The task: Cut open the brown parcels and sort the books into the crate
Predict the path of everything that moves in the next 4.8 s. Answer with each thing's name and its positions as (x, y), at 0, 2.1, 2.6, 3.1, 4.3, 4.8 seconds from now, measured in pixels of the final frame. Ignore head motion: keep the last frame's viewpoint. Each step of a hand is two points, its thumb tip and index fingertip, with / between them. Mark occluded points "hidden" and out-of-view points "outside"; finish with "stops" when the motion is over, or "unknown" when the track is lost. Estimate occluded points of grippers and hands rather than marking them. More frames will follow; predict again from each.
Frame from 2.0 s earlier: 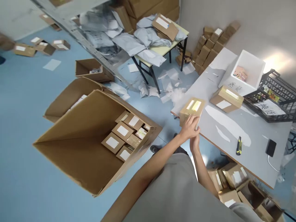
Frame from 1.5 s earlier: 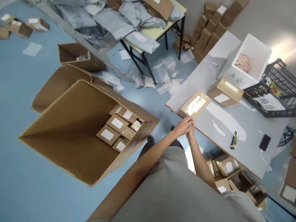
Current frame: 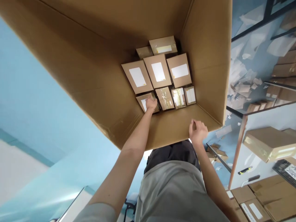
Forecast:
brown taped parcel with white label: (137, 76) (255, 155) (276, 186) (266, 160) (261, 161) (261, 161)
right hand: (193, 121)/(191, 121) outside/(259, 191) (279, 211)/(267, 197) (269, 173)/(261, 165) (173, 99)/(176, 94) (161, 85)/(165, 81)

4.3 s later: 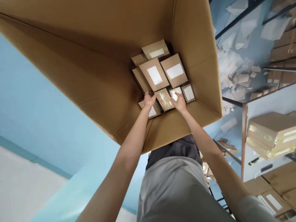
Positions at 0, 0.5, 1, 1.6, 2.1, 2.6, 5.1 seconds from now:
brown taped parcel with white label: (154, 75) (151, 74) (143, 73) (249, 142) outside (268, 158) (262, 157)
brown taped parcel with white label: (174, 71) (174, 71) (174, 71) (174, 71) (174, 71) (174, 71) (167, 79)
right hand: (171, 97)/(173, 93) (159, 86)/(162, 82) (153, 88)/(158, 77) outside outside (272, 171)/(281, 167) (178, 86)/(182, 77)

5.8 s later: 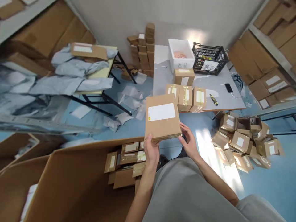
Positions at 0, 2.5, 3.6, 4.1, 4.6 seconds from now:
brown taped parcel with white label: (185, 98) (183, 92) (191, 81) (191, 81) (184, 81)
brown taped parcel with white label: (162, 117) (156, 97) (167, 72) (167, 72) (160, 84)
long brown taped parcel with labels: (184, 77) (184, 77) (189, 74) (184, 97) (184, 99)
left hand: (149, 133)/(151, 127) (159, 93)/(151, 89) (181, 66)/(173, 62) (161, 82)/(159, 84) (153, 90)/(154, 98)
right hand: (178, 136)/(179, 127) (179, 84)/(178, 88) (206, 69)/(205, 68) (205, 89)/(205, 91) (200, 95)/(197, 99)

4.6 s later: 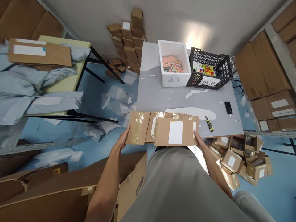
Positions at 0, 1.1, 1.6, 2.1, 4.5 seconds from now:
brown taped parcel with white label: (154, 126) (164, 99) (163, 99) (166, 91) (166, 91)
brown taped parcel with white label: (174, 116) (181, 81) (182, 79) (191, 100) (191, 100)
brown taped parcel with white label: (194, 126) (197, 90) (197, 92) stops
brown taped parcel with white label: (138, 128) (151, 95) (151, 94) stops
long brown taped parcel with labels: (174, 132) (186, 99) (185, 97) (186, 90) (178, 125)
left hand: (133, 124)/(136, 128) (150, 97)/(147, 100) (149, 95)/(147, 97) (169, 92)/(169, 91) unknown

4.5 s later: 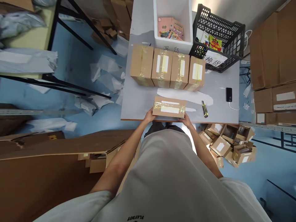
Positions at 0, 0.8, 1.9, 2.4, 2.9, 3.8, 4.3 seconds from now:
right hand: (177, 118)/(179, 110) (183, 109)/(182, 113) (186, 109)/(185, 109) (186, 112)/(185, 109) (183, 116)/(183, 110) (186, 113)/(184, 112) (184, 113)/(183, 110)

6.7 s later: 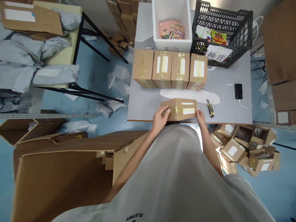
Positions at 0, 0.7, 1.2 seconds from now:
long brown taped parcel with labels: (179, 109) (170, 109) (167, 109)
right hand: (197, 107)/(194, 110) (167, 119)/(165, 111) (159, 125)/(160, 115)

